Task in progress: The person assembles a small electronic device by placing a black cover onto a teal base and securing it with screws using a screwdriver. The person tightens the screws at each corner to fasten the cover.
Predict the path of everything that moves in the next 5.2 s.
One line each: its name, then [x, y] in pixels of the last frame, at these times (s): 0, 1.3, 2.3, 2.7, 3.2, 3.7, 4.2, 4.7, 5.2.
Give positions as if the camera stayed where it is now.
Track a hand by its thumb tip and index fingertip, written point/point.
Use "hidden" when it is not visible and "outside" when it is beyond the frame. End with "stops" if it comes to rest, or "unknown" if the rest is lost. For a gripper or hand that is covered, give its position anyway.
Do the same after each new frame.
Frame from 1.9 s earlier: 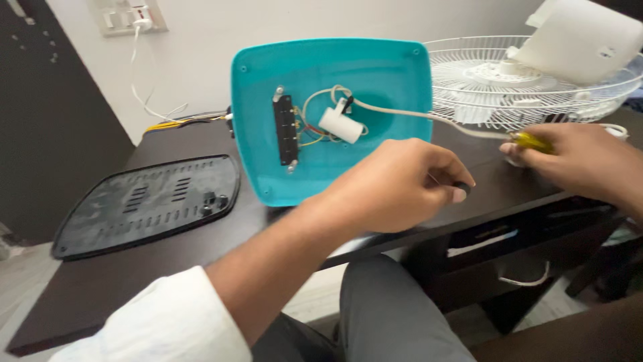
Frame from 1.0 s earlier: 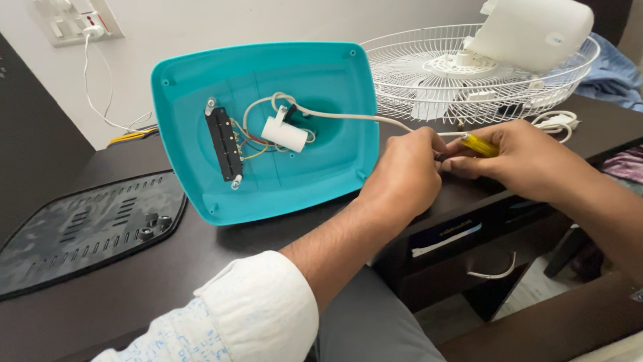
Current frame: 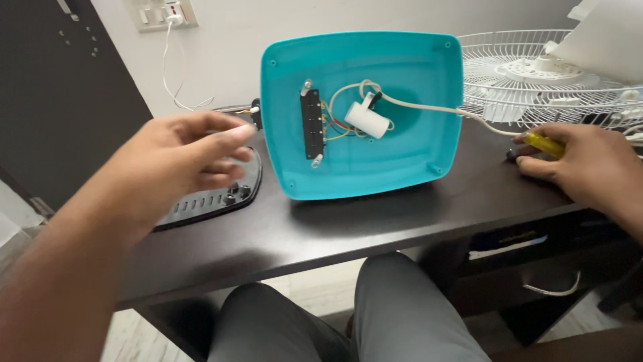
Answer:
yellow-handled screwdriver: [544, 145] [378, 183] [492, 111] [585, 104] [549, 134] [549, 132] [549, 131] [586, 40] [240, 130]
small black rubber foot: [229, 199] [238, 201] [430, 117] [534, 110] [521, 145] [521, 143] [523, 143] [521, 152] [521, 152]
left hand: [241, 132]/[244, 138] [230, 204]/[230, 193] [414, 127]/[417, 107] [488, 86]/[492, 61] [406, 9]/outside [394, 22]/[386, 2] [380, 11]/outside [223, 34]/[216, 24] [196, 176]/[187, 153]
right hand: [520, 166]/[536, 137] [343, 194]/[354, 188] [446, 126]/[435, 112] [540, 120]/[530, 109] [526, 150]/[529, 139] [528, 147]/[524, 139] [532, 147]/[535, 138] [532, 49]/[546, 58] [220, 144]/[214, 129]

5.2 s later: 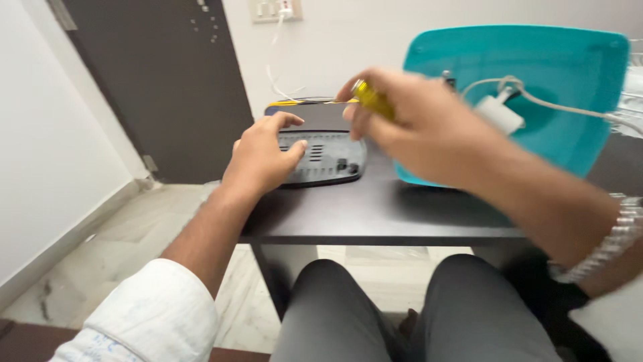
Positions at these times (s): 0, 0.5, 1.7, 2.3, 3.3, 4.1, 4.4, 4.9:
yellow-handled screwdriver: [373, 101] [339, 134] [409, 146] [417, 137] outside outside outside outside
small black rubber foot: [342, 164] [342, 164] [342, 164] [366, 125] outside outside outside outside
left hand: [303, 143]/[297, 122] [293, 148]/[289, 133] [342, 169]/[350, 154] [363, 137]/[363, 126] [642, 115]/outside outside outside outside
right hand: [355, 111]/[347, 98] [335, 143]/[341, 134] [385, 155]/[399, 154] [395, 143]/[391, 155] outside/[642, 119] outside outside outside

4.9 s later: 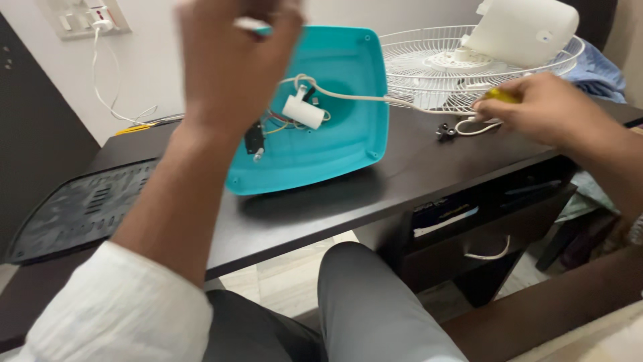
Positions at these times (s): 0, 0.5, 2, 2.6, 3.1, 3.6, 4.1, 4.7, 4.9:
black vented cover plate: [88, 206] [88, 206] [88, 206] [88, 206] [88, 206] [142, 201] [80, 129] [42, 61] [26, 37]
yellow-handled screwdriver: [500, 97] [405, 105] [307, 192] [296, 189] [296, 184] [403, 129] [458, 126] [483, 95] [469, 78]
small black rubber foot: [183, 209] [183, 209] [266, 218] [253, 222] [268, 212] [379, 150] [440, 141] [449, 141] [449, 141]
left hand: [284, 8]/[284, 5] [144, 187]/[144, 173] [261, 229]/[270, 214] [245, 228]/[259, 215] [198, 205]/[201, 192] [56, 222]/[68, 225] outside outside outside
right hand: [478, 107]/[483, 113] [383, 118]/[384, 126] [279, 216]/[274, 209] [264, 217]/[267, 217] [272, 213]/[286, 214] [379, 153]/[386, 148] [443, 142]/[448, 139] [456, 107]/[465, 111] [447, 91]/[449, 102]

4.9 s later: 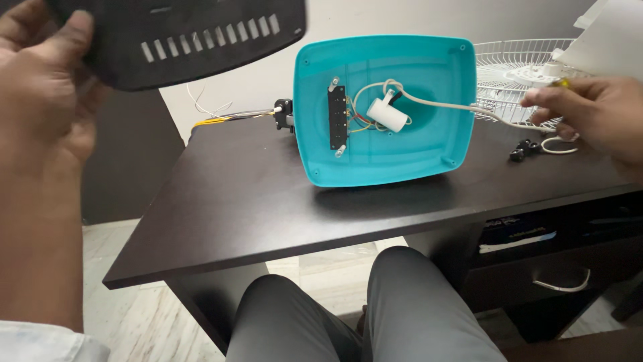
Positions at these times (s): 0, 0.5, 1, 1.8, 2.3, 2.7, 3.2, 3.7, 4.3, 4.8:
black vented cover plate: [181, 20] [475, 82] [453, 109] [418, 112] [405, 105] [389, 103] [384, 107] [385, 105] [388, 103] [372, 78]
yellow-handled screwdriver: [561, 85] [560, 157] [554, 141] [547, 122] [537, 104] [516, 93] [509, 90] [510, 90] [510, 92] [557, 53]
left hand: [82, 16]/outside [310, 102]/[313, 91] [411, 55]/outside [331, 78]/[334, 74] [320, 114]/[301, 95] [309, 104]/[290, 88] [306, 104]/[292, 89] [310, 104]/[298, 89] [312, 95]/[303, 79] outside
right hand: [534, 98]/[532, 109] [583, 24]/[500, 61] [519, 47]/[498, 39] [515, 86]/[503, 106] [494, 104]/[506, 77] [480, 82]/[486, 72] [471, 83]/[476, 75] [473, 80]/[476, 74] [474, 80]/[478, 72] [498, 52]/[503, 31]

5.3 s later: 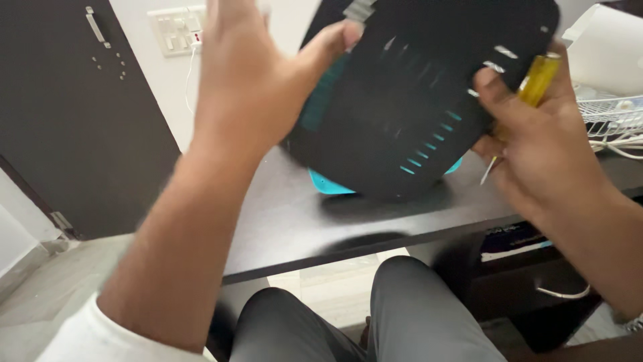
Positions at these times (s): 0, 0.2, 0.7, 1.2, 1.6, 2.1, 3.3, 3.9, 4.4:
black vented cover plate: [417, 85] [420, 70] [380, 119] [385, 130] [381, 117] stops
yellow-handled screwdriver: [535, 85] [534, 101] [517, 123] [518, 117] [511, 101] [504, 100] [476, 97] [480, 101] [497, 96]
left hand: [353, 35]/outside [354, 101]/[323, 68] [299, 113]/[293, 88] [331, 118]/[314, 102] [325, 111]/[295, 88] [321, 111]/[295, 78] [328, 120]/[297, 79] [328, 126]/[291, 70] [330, 130]/[291, 74]
right hand: [486, 84]/[516, 45] [493, 79]/[500, 71] [488, 124]/[477, 141] [475, 123]/[480, 105] [468, 98]/[468, 89] [469, 101]/[469, 96] [454, 88]/[446, 112] [450, 92]/[449, 72] [456, 87]/[461, 71]

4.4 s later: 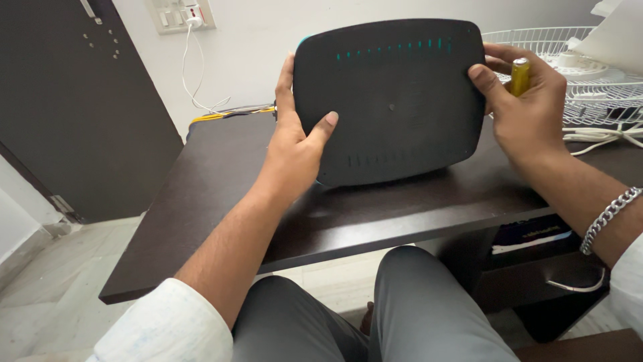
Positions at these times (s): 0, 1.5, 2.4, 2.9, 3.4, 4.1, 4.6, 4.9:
yellow-handled screwdriver: [519, 78] [484, 105] [485, 110] [486, 113] hidden hidden hidden hidden
left hand: [332, 118]/[289, 55] [330, 123]/[289, 44] [318, 143]/[292, 71] [320, 141]/[291, 64] [314, 107]/[288, 53] [322, 109]/[302, 42] [326, 107]/[310, 43] [315, 92]/[299, 42]
right hand: [474, 68]/[479, 51] [476, 62]/[464, 100] [480, 66]/[460, 96] [480, 66]/[462, 98] [478, 67]/[468, 101] stops

